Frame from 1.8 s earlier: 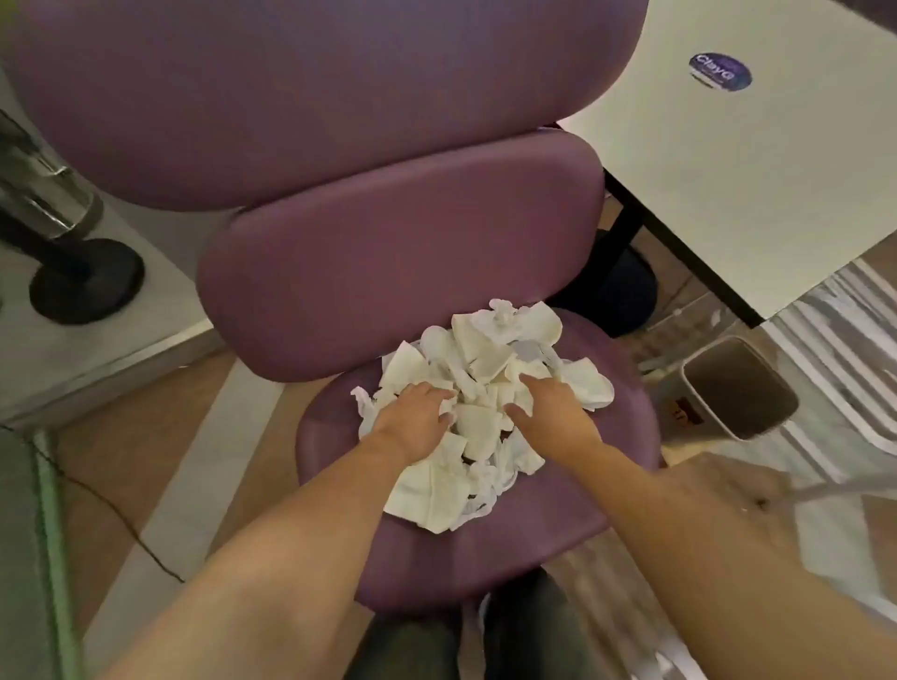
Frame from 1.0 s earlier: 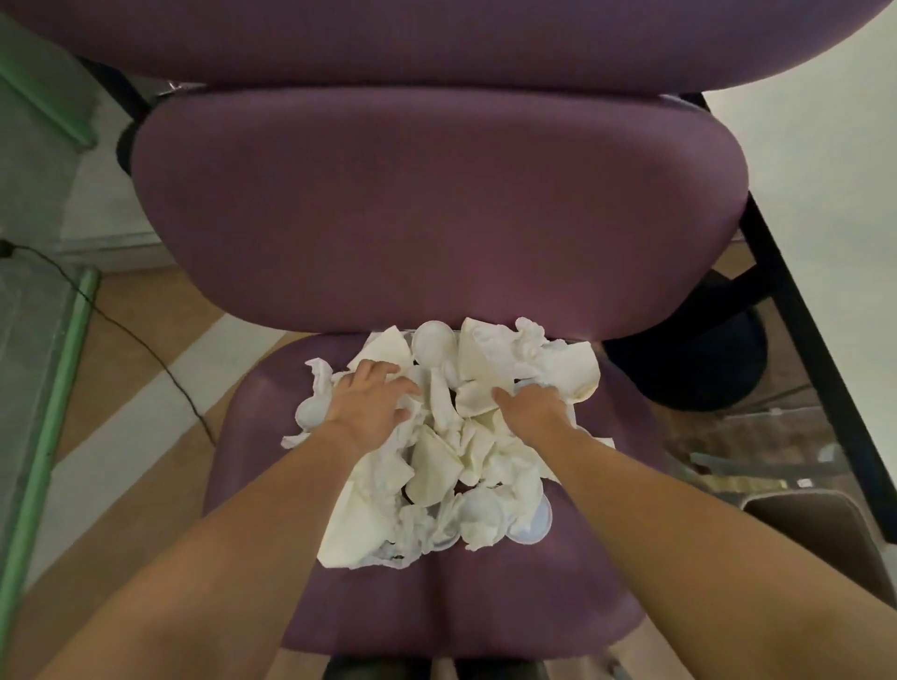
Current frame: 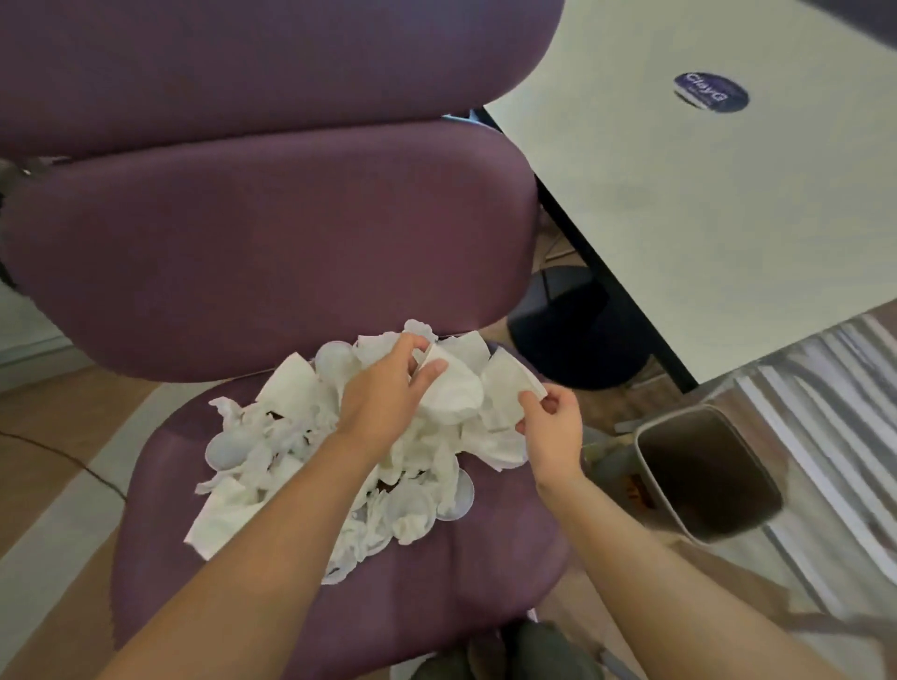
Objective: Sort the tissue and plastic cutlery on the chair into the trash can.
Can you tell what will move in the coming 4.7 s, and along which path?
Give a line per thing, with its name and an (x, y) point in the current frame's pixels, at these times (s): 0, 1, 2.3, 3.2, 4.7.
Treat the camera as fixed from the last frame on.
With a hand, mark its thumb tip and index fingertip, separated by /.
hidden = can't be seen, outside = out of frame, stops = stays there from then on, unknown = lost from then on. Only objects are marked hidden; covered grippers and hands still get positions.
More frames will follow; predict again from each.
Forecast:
folded white tissue: (451, 384) (699, 518) hidden hidden hidden
folded tissue with plastic lid: (493, 446) (493, 446) (494, 443) (590, 437) (708, 541)
left hand: (440, 357)/(427, 346) (714, 465)/(691, 433) (485, 475)/(480, 459) (572, 444)/(553, 415) (570, 466)/(577, 456)
right hand: (525, 393)/(534, 388) (736, 490)/(746, 480) (492, 464)/(503, 422) (592, 428)/(584, 420) (600, 483)/(595, 469)

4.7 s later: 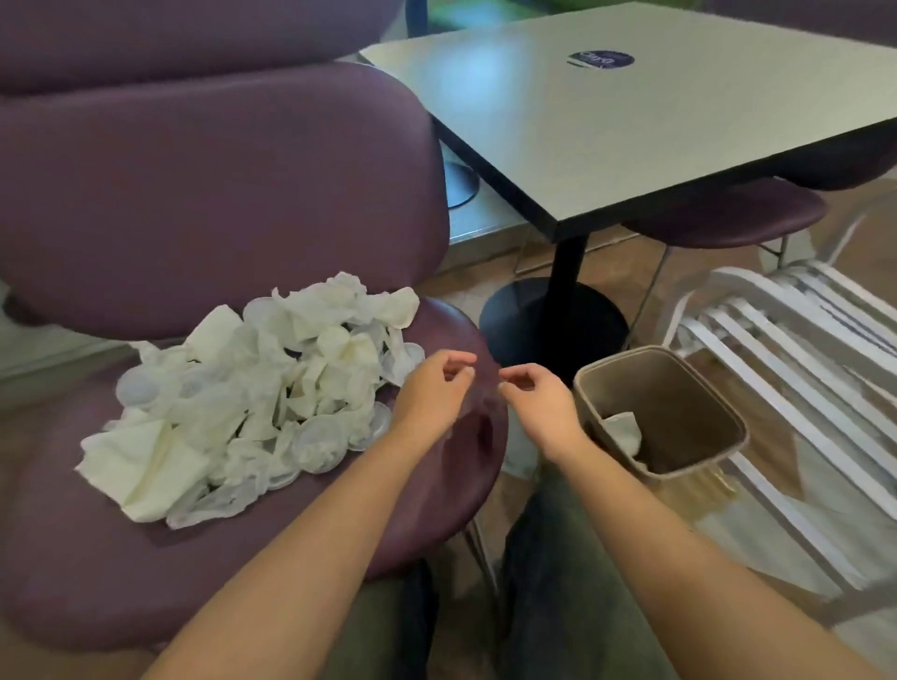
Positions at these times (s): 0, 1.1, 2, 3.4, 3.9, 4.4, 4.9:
crumpled tissue wad: (320, 437) (315, 383) (299, 416) (277, 435) (280, 425) (305, 416) (289, 425)
left hand: (469, 368)/(477, 359) (337, 395)/(311, 356) (286, 391)/(303, 377) (287, 416)/(302, 403) (303, 418)/(311, 407) (317, 403)/(337, 406) (287, 390)/(294, 403)
right hand: (502, 385)/(499, 374) (342, 371)/(341, 371) (331, 415)/(324, 403) (298, 442)/(301, 441) (363, 425)/(358, 417) (335, 399)/(327, 397) (284, 436)/(286, 420)

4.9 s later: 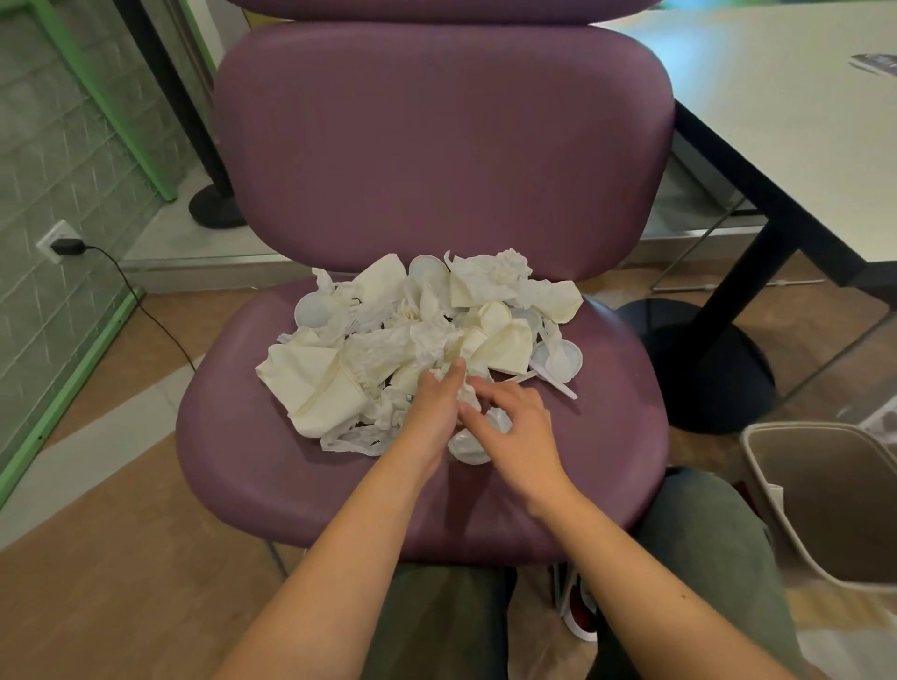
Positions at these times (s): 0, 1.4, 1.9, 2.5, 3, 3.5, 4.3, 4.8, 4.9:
crumpled tissue wad: (465, 394) (443, 373) (487, 359) (574, 360) (755, 384) (851, 465) hidden hidden hidden
round plastic lid: (469, 444) (469, 444) (469, 444) (469, 444) (469, 444) (469, 444) (469, 444) (487, 433) (486, 431)
left hand: (462, 357)/(457, 370) (433, 350)/(459, 360) (455, 339)/(471, 346) (572, 343)/(562, 336) (754, 384)/(750, 381) (821, 454)/(815, 440) (604, 385)/(613, 380) (497, 454)/(494, 402) (499, 455)/(493, 401)
right hand: (459, 403)/(459, 387) (430, 396)/(445, 383) (501, 362)/(505, 342) (582, 373)/(575, 351) (746, 412)/(759, 369) (849, 477)/(859, 475) (646, 400)/(640, 401) (516, 420)/(542, 400) (508, 424)/(539, 394)

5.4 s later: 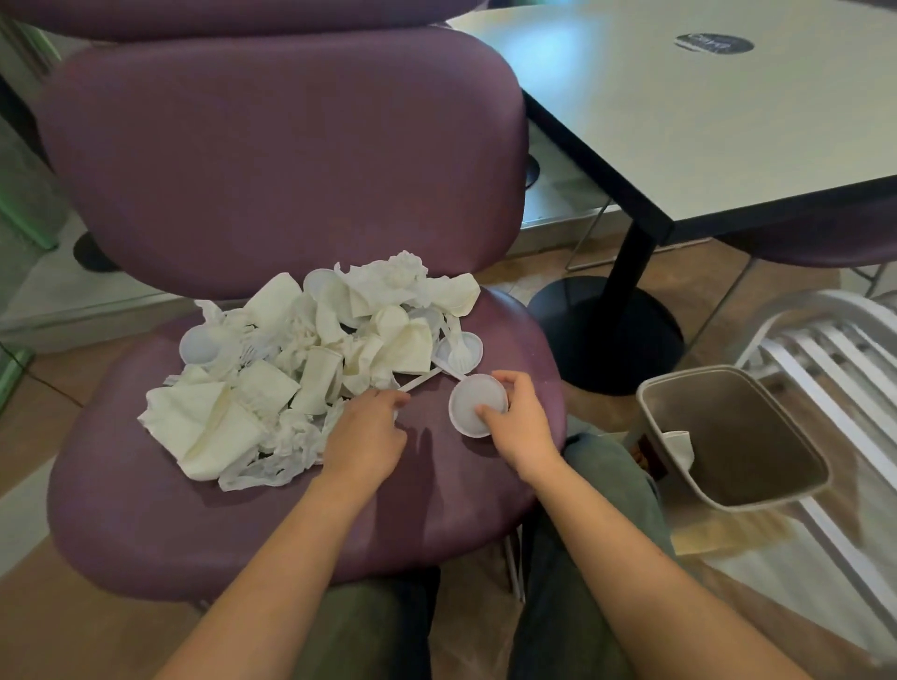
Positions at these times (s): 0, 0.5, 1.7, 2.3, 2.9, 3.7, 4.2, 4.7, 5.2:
round plastic lid: (478, 412) (579, 382) hidden hidden hidden hidden hidden hidden hidden
round plastic lid: (476, 405) (630, 376) hidden hidden hidden hidden hidden hidden hidden
white plastic fork: (418, 380) (418, 380) (418, 380) (416, 382) (425, 393) (628, 369) (741, 401) hidden hidden
white plastic spoon: (448, 367) (448, 367) (448, 367) (455, 372) (464, 368) (653, 398) (762, 440) hidden hidden
left hand: (392, 431)/(407, 394) (565, 381)/(579, 349) (590, 365)/(604, 359) (407, 401)/(394, 377) (410, 400)/(405, 393) (604, 377)/(609, 373) (729, 419)/(713, 406) (659, 374)/(662, 369) (453, 381)/(458, 384)
right hand: (478, 407)/(491, 379) (633, 375)/(637, 367) (617, 380)/(610, 371) (471, 382)/(480, 378) (489, 366)/(493, 371) (707, 358)/(710, 356) (786, 405)/(792, 399) (692, 389)/(684, 382) (502, 387)/(492, 383)

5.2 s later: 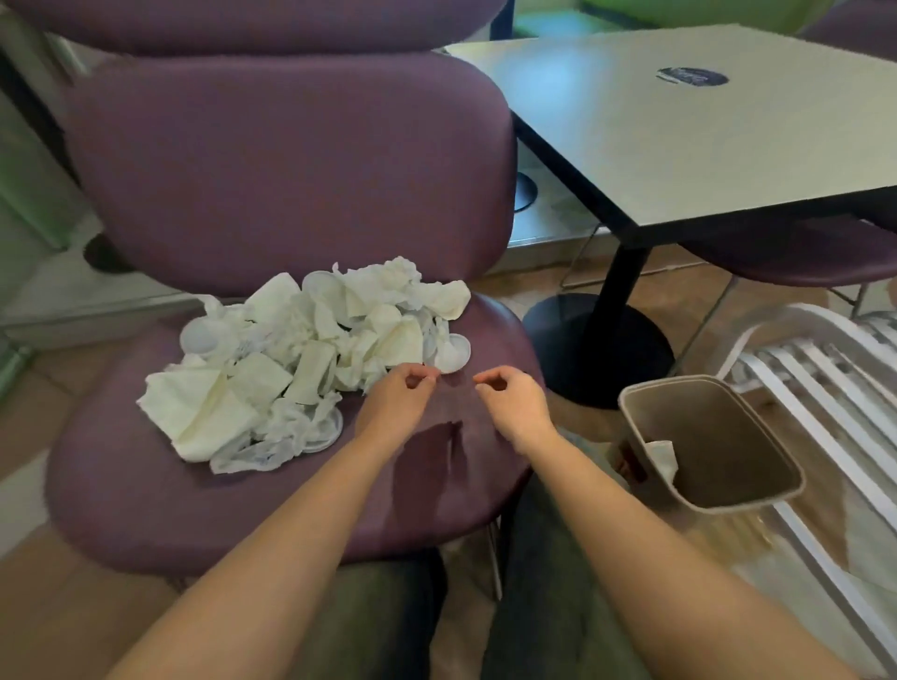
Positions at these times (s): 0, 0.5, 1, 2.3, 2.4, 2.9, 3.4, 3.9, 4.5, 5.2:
crumpled thin white tissue: (273, 439) (283, 433) (297, 428) (324, 437) (324, 442) (331, 429) (339, 430) (334, 436) (331, 458) (464, 384)
left hand: (435, 376)/(440, 379) (309, 451)/(297, 425) (309, 422)/(306, 419) (297, 390)/(323, 396) (300, 398)/(324, 404) (286, 389)/(305, 412) (323, 362)/(356, 404) (317, 401)/(335, 407) (313, 399)/(323, 416) (463, 356)/(487, 364)
right hand: (482, 383)/(473, 380) (378, 430)/(367, 428) (312, 461)/(309, 384) (304, 414)/(302, 425) (315, 417)/(312, 415) (364, 378)/(369, 363) (335, 411)/(331, 410) (335, 404)/(332, 392) (360, 436)/(351, 433) (474, 380)/(467, 362)

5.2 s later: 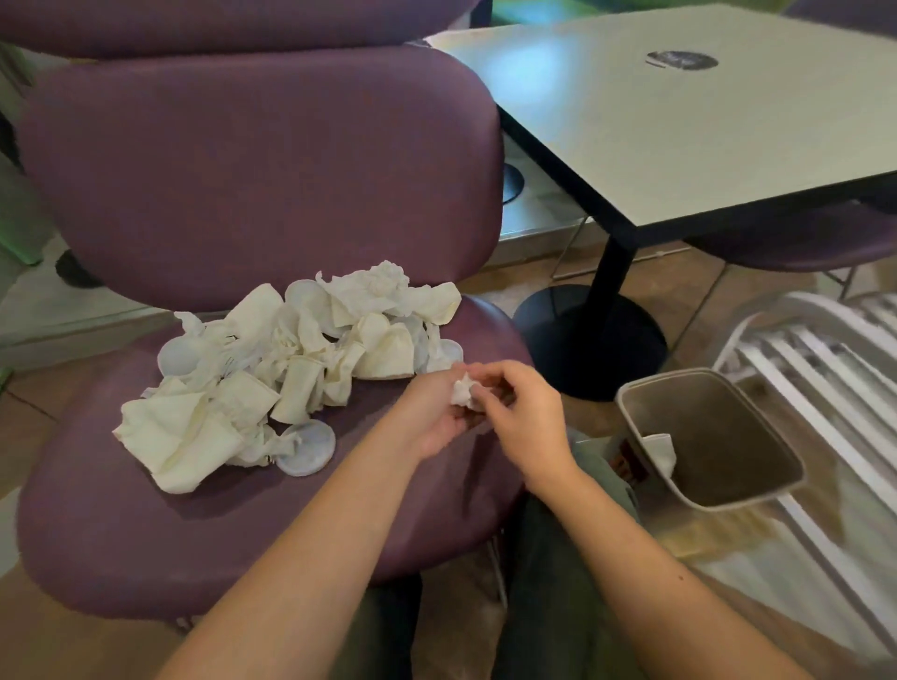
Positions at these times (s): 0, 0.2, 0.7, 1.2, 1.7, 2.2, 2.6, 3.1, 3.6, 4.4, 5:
crumpled thin white tissue: (465, 393) (541, 387) (685, 398) hidden hidden hidden hidden hidden hidden hidden hidden
small white plastic fork: hidden hidden hidden hidden hidden (425, 344) (449, 342) (543, 358) (692, 404) hidden hidden
round plastic lid: (444, 355) (444, 355) (444, 355) (444, 355) (444, 355) (445, 360) (467, 369) (577, 367) (720, 432) hidden hidden
left hand: (463, 365)/(489, 371) (549, 367)/(569, 373) (692, 396)/(692, 392) (617, 357)/(626, 355) (468, 368)/(449, 351) (427, 366)/(425, 340) (446, 365)/(439, 351) (553, 377)/(537, 353) (686, 437)/(678, 424) (559, 353)/(568, 348) (421, 378)/(397, 346)
right hand: (476, 391)/(469, 374) (546, 390)/(545, 333) (697, 400)/(702, 393) (651, 391)/(641, 381) (501, 361)/(492, 358) (467, 341)/(472, 346) (482, 349)/(488, 347) (582, 370)/(586, 368) (727, 424)/(729, 429) (589, 377)/(581, 372) (452, 367)/(454, 372)

